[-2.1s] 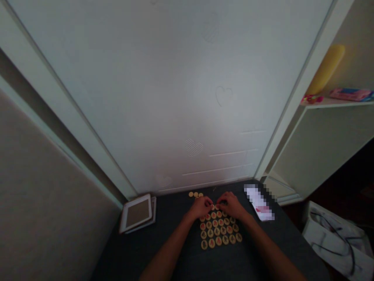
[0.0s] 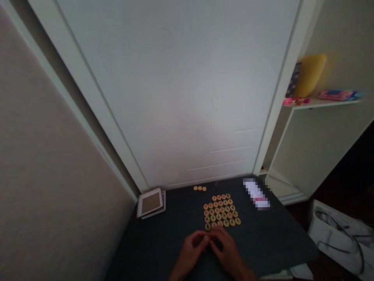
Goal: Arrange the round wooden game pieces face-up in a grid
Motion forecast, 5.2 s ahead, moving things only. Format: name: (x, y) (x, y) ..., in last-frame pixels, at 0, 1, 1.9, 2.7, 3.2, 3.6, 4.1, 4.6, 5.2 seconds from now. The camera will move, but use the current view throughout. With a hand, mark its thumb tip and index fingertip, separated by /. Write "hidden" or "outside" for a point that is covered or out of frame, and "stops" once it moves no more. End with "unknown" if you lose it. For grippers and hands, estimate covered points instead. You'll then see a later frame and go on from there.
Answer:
left hand: (209, 237)/(211, 237) (209, 240)/(210, 239) (208, 240)/(208, 241) (210, 242)/(209, 241) (210, 244)/(210, 241) (210, 243)/(211, 245) (212, 243)/(213, 244) stops
right hand: (210, 241)/(206, 239) (208, 246)/(206, 239) (207, 247)/(207, 243) (209, 245)/(207, 241) (210, 242)/(208, 242) (209, 244)/(208, 246) (211, 242)/(211, 245) stops

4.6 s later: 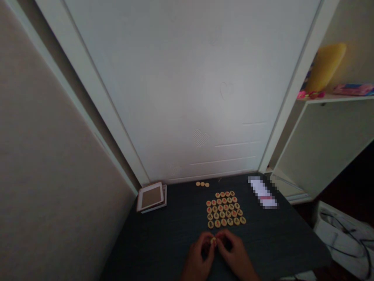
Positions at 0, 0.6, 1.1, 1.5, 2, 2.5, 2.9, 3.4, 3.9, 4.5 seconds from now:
round wooden game piece: (213, 240) (213, 238) (217, 225) (211, 198) (211, 190) (212, 193) stops
left hand: (216, 242)/(217, 241) (216, 241)/(217, 239) (220, 228)/(220, 226) (213, 200)/(214, 198) (213, 189)/(213, 189) (212, 194)/(213, 193) (213, 194)/(214, 194) (212, 194)/(213, 194) (208, 184)/(210, 183) (209, 186)/(209, 184)
right hand: (215, 239)/(214, 240) (215, 239)/(214, 240) (219, 229)/(218, 229) (233, 210)/(230, 207) (219, 191)/(218, 191) (217, 193)/(216, 194) (216, 193)/(215, 194) (216, 193)/(215, 194) (219, 188)/(218, 191) (226, 193)/(223, 193)

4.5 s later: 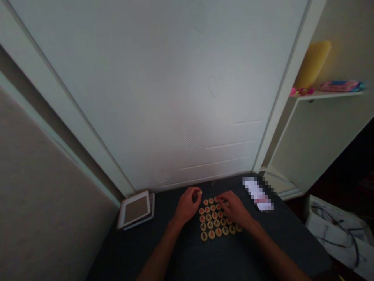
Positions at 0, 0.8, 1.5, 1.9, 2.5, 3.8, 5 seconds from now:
round wooden game piece: (200, 193) (201, 241) (203, 254) (204, 259) (205, 256) (205, 256) (204, 253)
left hand: (201, 194)/(202, 192) (200, 240)/(201, 238) (203, 257)/(207, 251) (204, 258)/(206, 260) (204, 259)/(207, 254) stops
right hand: (220, 201)/(217, 200) (207, 250)/(202, 241) (206, 259)/(205, 254) (204, 261)/(204, 256) (206, 257)/(204, 255) stops

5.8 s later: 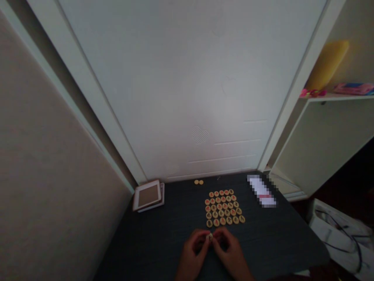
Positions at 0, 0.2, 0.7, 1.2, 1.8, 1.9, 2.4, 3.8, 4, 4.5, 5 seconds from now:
round wooden game piece: (210, 236) (210, 237) (210, 237) (211, 238) (210, 238) (210, 238) (212, 239) (207, 194) stops
left hand: (211, 240)/(212, 236) (212, 242)/(212, 236) (211, 240)/(212, 236) (212, 241)/(213, 237) (214, 243)/(215, 237) (214, 243)/(215, 236) (212, 241)/(213, 240) (206, 194)/(207, 193) (207, 194)/(207, 193) (205, 191)/(206, 191) (198, 185)/(199, 183)

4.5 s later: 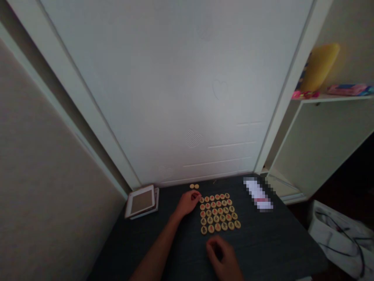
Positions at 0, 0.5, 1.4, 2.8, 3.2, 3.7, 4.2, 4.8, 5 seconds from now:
round wooden game piece: (192, 186) (191, 186) (199, 235) (201, 247) (201, 248) stops
left hand: (200, 195)/(201, 196) (193, 189)/(194, 187) (200, 238)/(201, 233) (201, 249)/(205, 244) (202, 249)/(204, 248) (204, 252)/(207, 247) stops
right hand: (208, 244)/(206, 248) (207, 244)/(206, 248) (208, 248)/(206, 240) (203, 252)/(203, 251) (203, 252)/(203, 247) (204, 247)/(205, 250) (204, 248)/(205, 251) stops

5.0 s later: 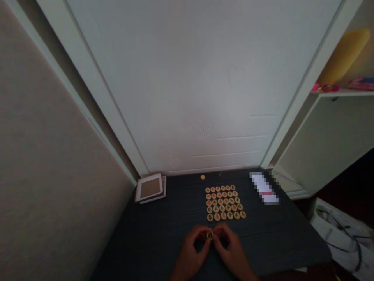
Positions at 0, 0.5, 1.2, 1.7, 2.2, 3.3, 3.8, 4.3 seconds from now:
round wooden game piece: (210, 235) (210, 235) (211, 235) (217, 225) (233, 191) (229, 182) (230, 182) hidden
left hand: (212, 239)/(213, 235) (211, 238)/(213, 235) (210, 237)/(212, 237) (209, 239)/(210, 236) (209, 238)/(210, 236) (208, 237)/(209, 236) (208, 236)/(209, 236) (199, 227)/(204, 235)
right hand: (212, 235)/(211, 236) (210, 237)/(211, 237) (211, 239)/(210, 237) (220, 228)/(216, 227) (233, 194)/(230, 191) (229, 181)/(229, 182) (231, 179)/(230, 181) (204, 177)/(205, 175)

